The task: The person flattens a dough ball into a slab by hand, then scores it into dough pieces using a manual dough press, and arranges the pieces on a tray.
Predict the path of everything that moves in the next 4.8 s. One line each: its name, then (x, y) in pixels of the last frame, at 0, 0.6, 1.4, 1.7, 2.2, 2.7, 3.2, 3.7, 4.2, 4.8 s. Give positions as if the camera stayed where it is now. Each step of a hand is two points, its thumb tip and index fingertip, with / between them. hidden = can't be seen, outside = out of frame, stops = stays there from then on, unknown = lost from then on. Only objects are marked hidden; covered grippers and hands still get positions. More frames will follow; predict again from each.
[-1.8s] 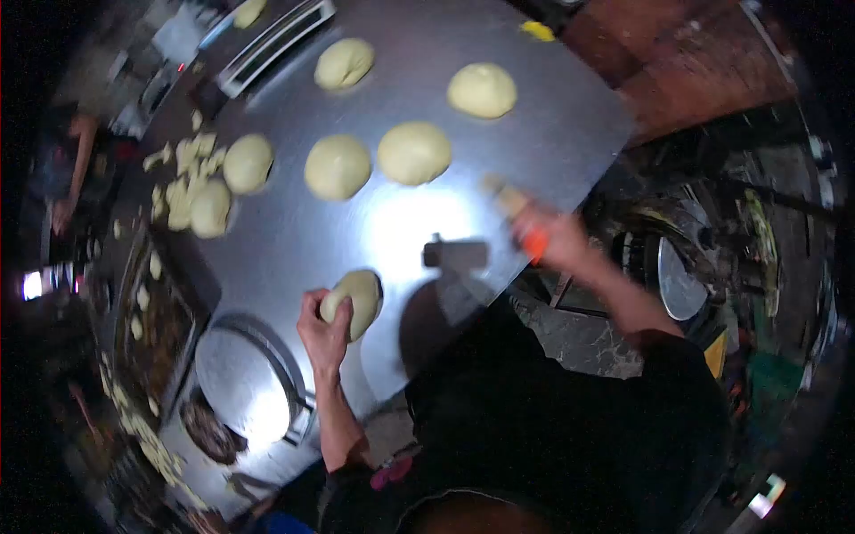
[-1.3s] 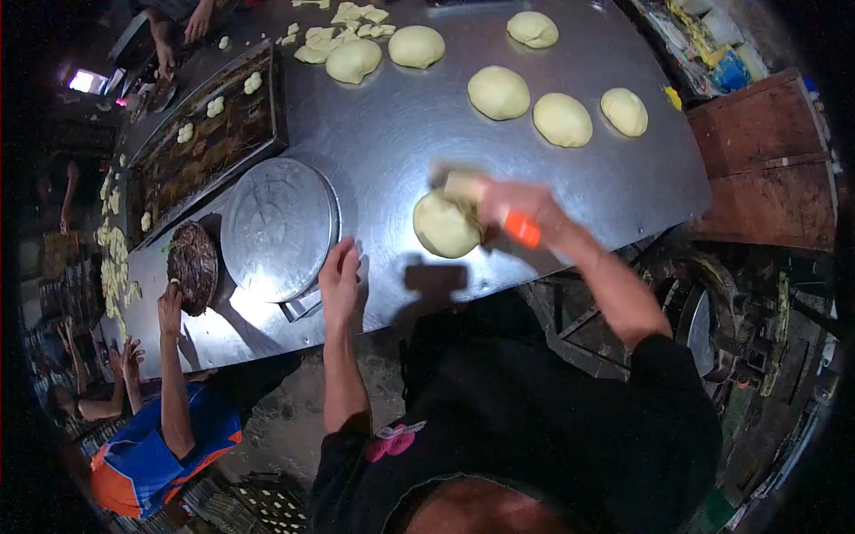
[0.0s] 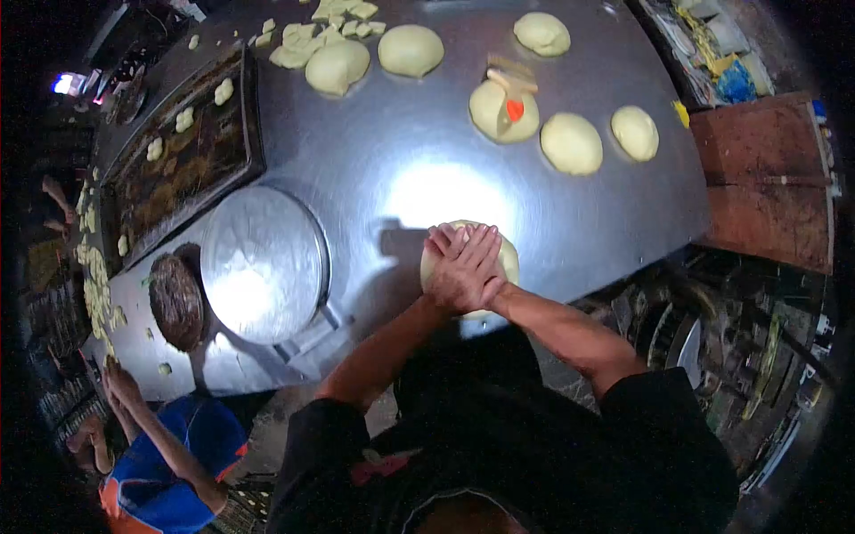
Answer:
pale yellow dough portion: (469, 267) (463, 249) (466, 258) (461, 262) (463, 256) (467, 257) (466, 244) (467, 249) (475, 270) (709, 260)
left hand: (498, 271)/(499, 230) (457, 305)/(453, 264) (498, 347)/(498, 304) (461, 273)/(444, 243) (447, 288)/(426, 249) (465, 286)/(459, 262) (445, 243)/(436, 201) (465, 323)/(472, 287) (451, 242)/(449, 229) (711, 243)/(703, 229)
right hand: (446, 266)/(434, 236) (466, 261)/(453, 228) (421, 250)/(418, 210) (428, 236)/(420, 199) (469, 252)/(457, 220) (483, 262)/(482, 242) (479, 224)/(468, 194) (502, 288)/(494, 259) (503, 240)/(506, 219) (723, 273)/(725, 259)

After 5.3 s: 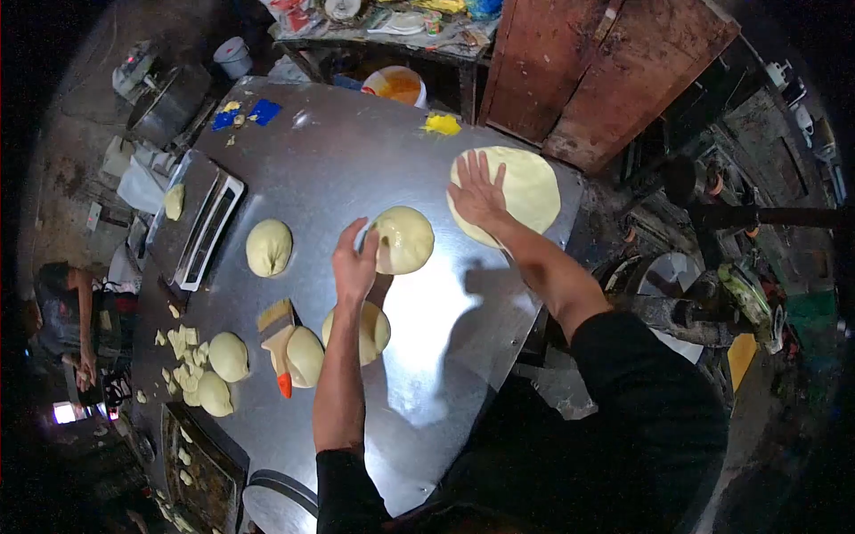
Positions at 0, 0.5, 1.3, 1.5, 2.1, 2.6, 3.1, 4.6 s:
pale yellow dough portion: (401, 240) (404, 243) (383, 446) (383, 456) (377, 428) (386, 430) (386, 426) (377, 423)
left hand: (374, 225)/(364, 212) (413, 221)/(397, 205) (353, 470)/(346, 459) (362, 466)/(350, 454) (382, 433)/(358, 408) (414, 484)/(398, 465) (440, 481)/(420, 459) (394, 471)/(374, 452)
right hand: (448, 180)/(459, 153) (503, 179)/(507, 156) (370, 438)/(377, 410) (360, 455)/(362, 440) (358, 445)/(332, 428) (402, 459)/(381, 443) (338, 457)/(321, 433) (383, 446)/(363, 428)

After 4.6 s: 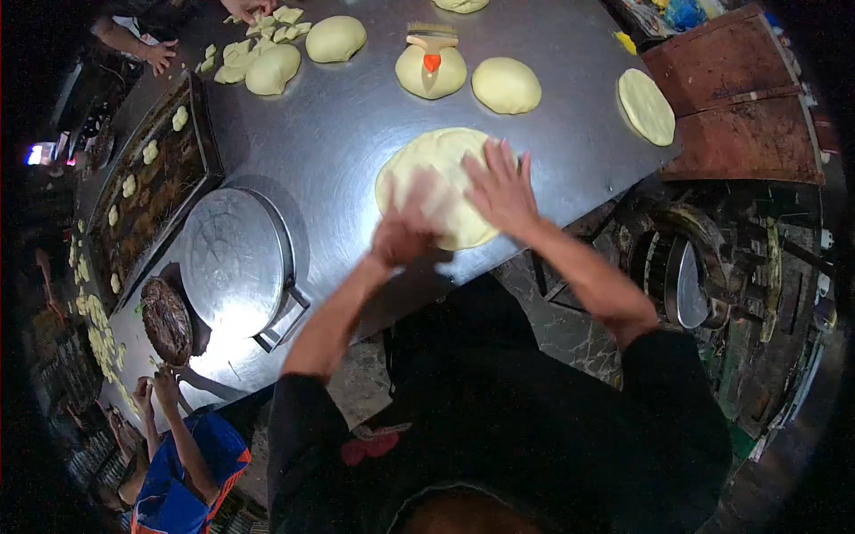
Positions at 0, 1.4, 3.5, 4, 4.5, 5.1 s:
pale yellow dough portion: (444, 187) (602, 133) stops
pale yellow dough portion: (506, 85) (506, 85) (451, 222) (446, 198) (449, 216) (463, 188)
left hand: (444, 238)/(450, 195) (553, 64)/(545, 30) (487, 210)/(470, 176) (441, 239)/(419, 194) (433, 190)/(417, 187) (477, 237)/(472, 214)
right hand: (470, 191)/(466, 158) (647, 133)/(658, 125) (409, 241)/(400, 200) (424, 198)/(401, 169) (460, 184)/(475, 174) (465, 184)/(461, 162)

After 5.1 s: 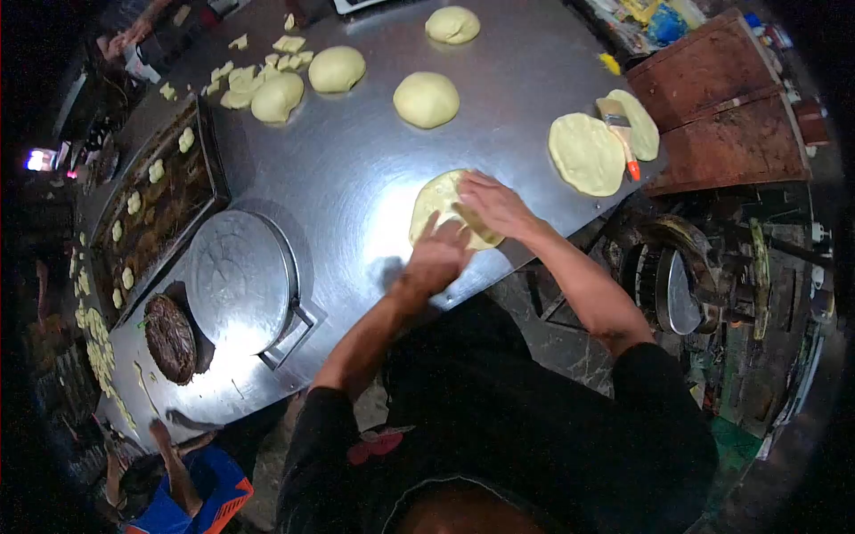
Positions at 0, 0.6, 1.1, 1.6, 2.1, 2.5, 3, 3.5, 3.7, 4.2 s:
pale yellow dough portion: (458, 212) (461, 211) (464, 216) (457, 211) (462, 215) (461, 216) (511, 189) (518, 184) stops
round metal press pan with handle: (240, 283) (240, 283) (240, 283) (240, 283) (240, 283) (240, 283) (240, 283) (240, 283) (238, 286) (216, 277)
left hand: (473, 257)/(468, 236) (499, 279)/(495, 246) (462, 298)/(456, 263) (447, 199)/(438, 157) (466, 301)/(475, 267) (430, 196)/(419, 182) (494, 169)/(486, 159) (394, 339)/(418, 285) (325, 415)/(324, 369) (320, 490)/(317, 453)
right hand: (461, 207)/(456, 188) (381, 221)/(393, 177) (476, 240)/(481, 206) (466, 187)/(463, 155) (486, 268)/(482, 240) (482, 177)/(491, 160) (560, 170)/(564, 145) (452, 234)/(441, 211) (306, 354)/(292, 343) (236, 379)/(237, 356)

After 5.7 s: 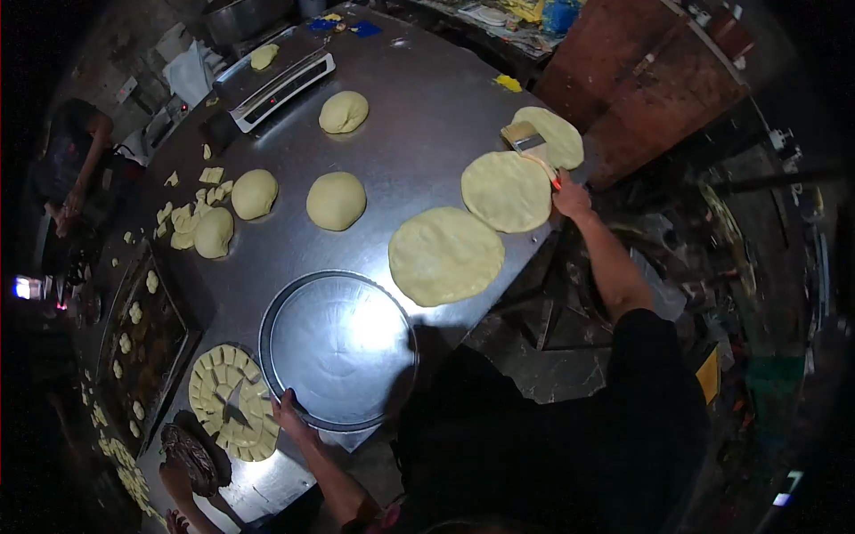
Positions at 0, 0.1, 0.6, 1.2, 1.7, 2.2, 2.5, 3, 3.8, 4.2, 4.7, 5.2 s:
pastry brush with orange-tipped handle: (536, 151) (533, 150) (477, 72) (337, 340) (378, 389) (382, 357) (296, 340) (328, 299) (533, 167) stops
pale yellow dough portion: (446, 255) (446, 255) (446, 255) (446, 255) (446, 255) (446, 255) (446, 255) (446, 255) (454, 257) (443, 261) (329, 376) (352, 362)
round metal press pan with handle: (339, 350) (338, 353) (342, 354) (352, 324) (352, 326) (352, 339) (350, 339) (351, 345) (347, 354) stops
left hand: (288, 392)/(278, 381) (286, 391)/(274, 383) (316, 408)/(301, 411) (281, 367)/(274, 361) (278, 370)/(272, 361) (278, 379)/(270, 369) (277, 380)/(271, 370) (281, 379)/(276, 371) (422, 237)/(413, 225) (420, 262)/(418, 250) (294, 374)/(295, 352) (378, 398)/(352, 377)
right hand: (556, 192)/(562, 171) (557, 185)/(556, 165) (475, 71)/(481, 66) (350, 368)/(341, 365) (382, 388)/(373, 388) (370, 363)/(370, 359) (308, 357)/(300, 354) (345, 334)/(327, 315) (471, 229)/(468, 225) (463, 250)/(465, 219) (330, 352)/(324, 318) (317, 342)/(311, 324)

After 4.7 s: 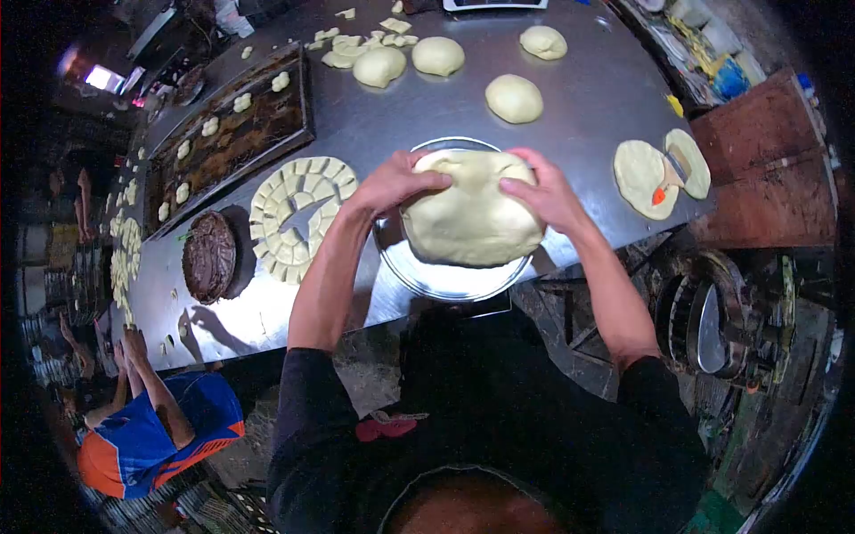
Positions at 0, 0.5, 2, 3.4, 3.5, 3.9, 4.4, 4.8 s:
pale yellow dough portion: (472, 208) (460, 231) (503, 232) (524, 240) (520, 246) (516, 229) (507, 245) (505, 245)
round metal press pan with handle: (454, 222) (454, 222) (505, 233) (529, 239) (526, 244) (521, 227) (511, 243) (509, 243)
left hand: (452, 181)/(456, 169) (468, 274)/(453, 244) (487, 236)/(477, 203) (509, 228)/(507, 193) (533, 227)/(539, 191) (511, 213)/(504, 176) (494, 207)/(490, 182) (444, 187)/(436, 174)
right hand: (500, 181)/(502, 157) (448, 191)/(444, 178) (523, 184)/(532, 168) (562, 183)/(554, 178) (538, 209)/(552, 190) (515, 194)/(527, 169) (513, 205)/(522, 177) (445, 250)/(449, 213)

